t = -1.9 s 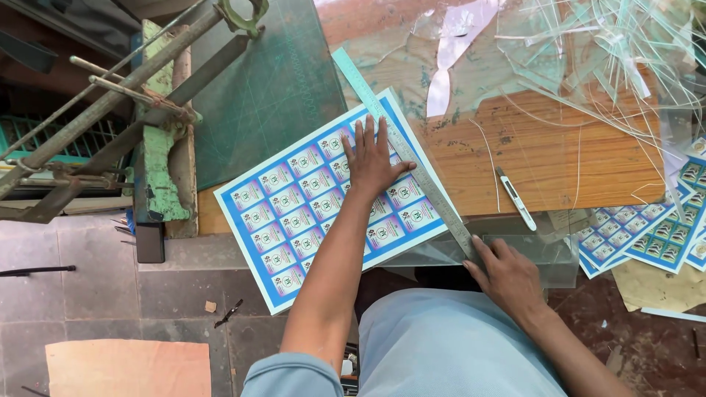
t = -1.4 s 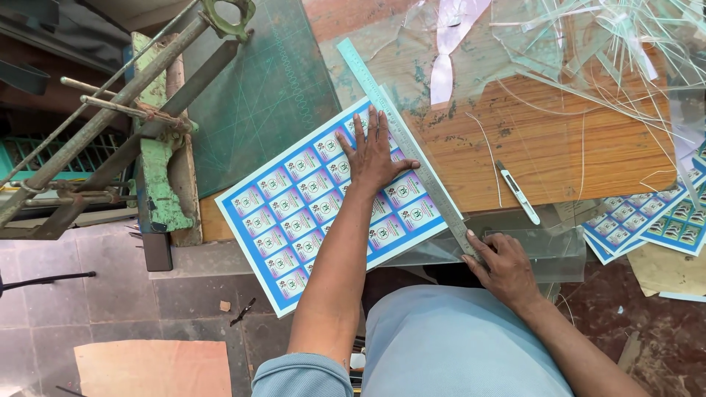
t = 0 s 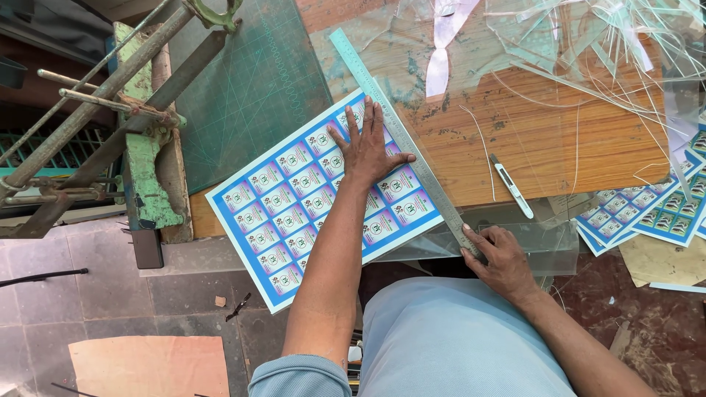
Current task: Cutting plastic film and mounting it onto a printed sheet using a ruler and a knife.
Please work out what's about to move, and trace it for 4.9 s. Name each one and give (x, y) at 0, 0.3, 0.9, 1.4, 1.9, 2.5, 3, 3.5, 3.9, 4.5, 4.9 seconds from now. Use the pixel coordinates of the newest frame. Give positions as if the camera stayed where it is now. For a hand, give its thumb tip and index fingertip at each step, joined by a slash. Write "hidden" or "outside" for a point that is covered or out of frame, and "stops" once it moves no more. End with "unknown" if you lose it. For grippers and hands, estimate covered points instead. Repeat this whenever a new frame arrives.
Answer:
white utility knife: (512, 189) (512, 189) (512, 189) (512, 189) (512, 189) (512, 189) (506, 186) (508, 180) (396, 106) hidden hidden
left hand: (418, 162)/(375, 107) (418, 164)/(376, 107) (419, 170)/(375, 108) (419, 170)/(375, 107) (419, 170)/(376, 108) (420, 174)/(380, 113) (422, 181)/(379, 114) (421, 181)/(375, 114) stops
right hand: (464, 255)/(463, 228) (464, 257)/(463, 228) (464, 257)/(463, 229) (462, 257)/(462, 230) (463, 256)/(462, 229) (463, 256)/(461, 228) (500, 217)/(507, 196) (506, 187)/(520, 180) (402, 121)/(397, 95) (379, 114)/(372, 87) (378, 115)/(372, 92)

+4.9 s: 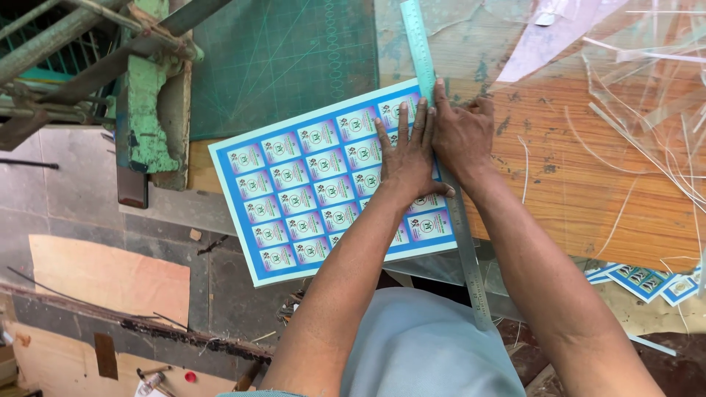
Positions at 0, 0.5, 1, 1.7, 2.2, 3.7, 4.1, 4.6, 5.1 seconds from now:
blue printed label sheet: (336, 183) (336, 184) (334, 186) (335, 204) (330, 206) (338, 197) stops
steel ruler: (445, 163) (448, 163) (450, 177) (443, 173) stops
clear plastic film strip: hidden hidden hidden (465, 130) (465, 130) (465, 128) (554, 104) outside hidden
left hand: (452, 200)/(431, 109) (453, 193)/(433, 107) (453, 201)/(432, 108) (451, 200)/(418, 113) (449, 202)/(416, 117) (450, 199)/(416, 116) (448, 200)/(418, 118) (445, 202)/(413, 124) (446, 200)/(414, 122)
right hand: (438, 111)/(441, 80) (456, 181)/(458, 144) (487, 308)/(486, 277) (482, 245)/(505, 230) (481, 238)/(489, 237) (474, 196)/(482, 203) (574, 128)/(581, 128) outside outside

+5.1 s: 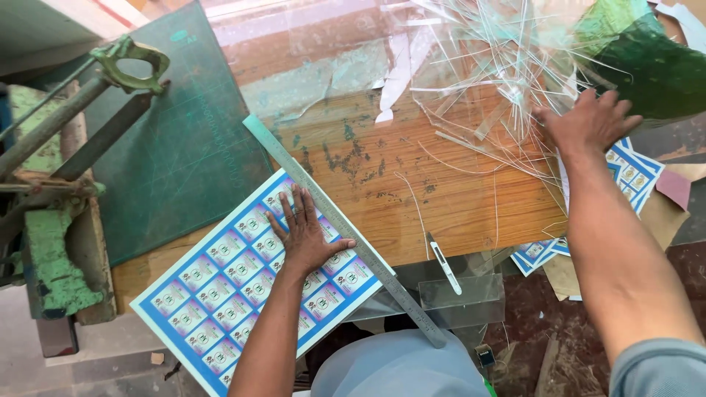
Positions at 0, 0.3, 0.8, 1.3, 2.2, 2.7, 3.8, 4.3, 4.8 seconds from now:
blue printed label sheet: (258, 280) (253, 294) (258, 287) (274, 296) (253, 224) (268, 242) (276, 229) (310, 212) (312, 211)
steel ruler: (340, 225) (337, 229) (332, 223) (352, 232) (337, 196) (323, 208) (326, 200) (311, 128) (347, 150)
left hand: (355, 247)/(302, 193) (348, 245)/(294, 191) (224, 275)/(178, 255) (219, 293)/(177, 283) (211, 285)/(211, 292) (232, 295)/(190, 292) (331, 200)/(289, 147) (364, 189)/(317, 139) (369, 184)/(322, 131)
right hand: (533, 115)/(582, 109) (414, 250)/(425, 243) (405, 309)/(414, 306) (422, 334)/(430, 312) (395, 306)/(408, 277) (387, 300)/(393, 273) (400, 308)/(400, 285) unknown

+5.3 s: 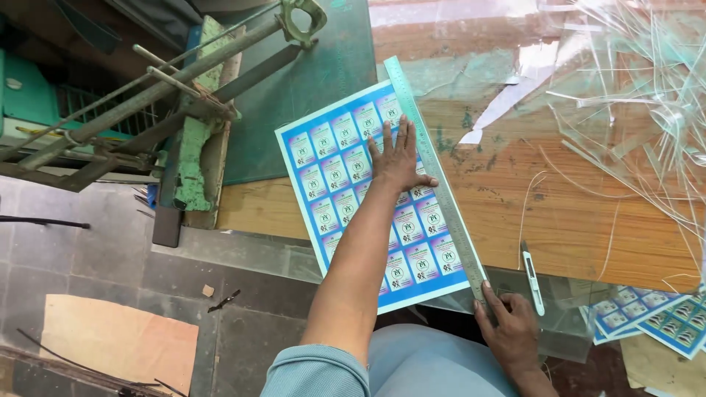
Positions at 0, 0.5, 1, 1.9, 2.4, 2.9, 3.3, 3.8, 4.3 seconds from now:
steel ruler: (437, 182) (433, 182) (433, 187) (434, 186) (432, 187) (432, 187) (433, 185) (437, 197) (433, 193)
white utility knife: (533, 280) (533, 280) (533, 280) (533, 280) (533, 280) (533, 280) (533, 280) (518, 264) (449, 145)
right hand: (476, 306)/(484, 284) (471, 304)/(479, 281) (480, 307)/(487, 284) (479, 311)/(486, 288) (477, 313)/(483, 289) (478, 313)/(484, 290) (483, 312)/(489, 288) (517, 268)/(529, 265) (444, 146)/(449, 133)

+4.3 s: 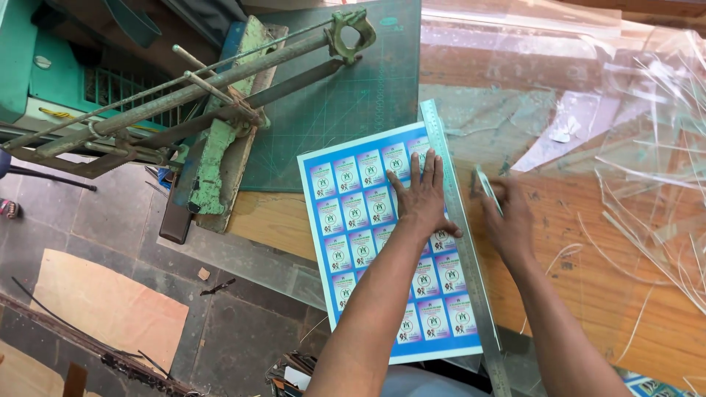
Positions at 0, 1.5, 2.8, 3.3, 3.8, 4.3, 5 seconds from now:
blue printed label sheet: (393, 243) (388, 238) (394, 236) (410, 245) (389, 225) stops
steel ruler: (462, 243) (459, 235) (471, 244) (473, 228) (464, 230) (466, 238) (462, 236)
white utility knife: (489, 192) hidden hidden hidden hidden hidden (499, 368)
left hand: (459, 240)/(437, 156) (459, 238)/(439, 159) (465, 230)/(447, 175) (477, 251)/(465, 201) (471, 267)/(454, 197) (469, 270)/(452, 197) (466, 269)/(448, 197)
right hand: (484, 195)/(492, 181) (438, 145)/(445, 123) (480, 256)/(479, 237) (487, 241)/(493, 226) (477, 270)/(482, 246) (491, 334)/(491, 311) (502, 386)/(505, 364)

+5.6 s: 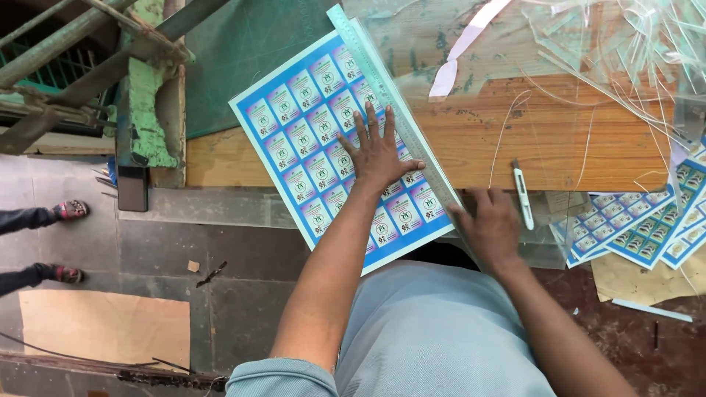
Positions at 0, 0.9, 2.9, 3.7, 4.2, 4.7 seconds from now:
clear plastic film strip: (417, 124) (419, 126) (538, 318) hidden hidden hidden
right hand: (460, 203)/(474, 191) (441, 179)/(453, 172) (622, 299)/(623, 305) (411, 121)/(414, 116) (412, 120)/(417, 108) (413, 120)/(419, 120)

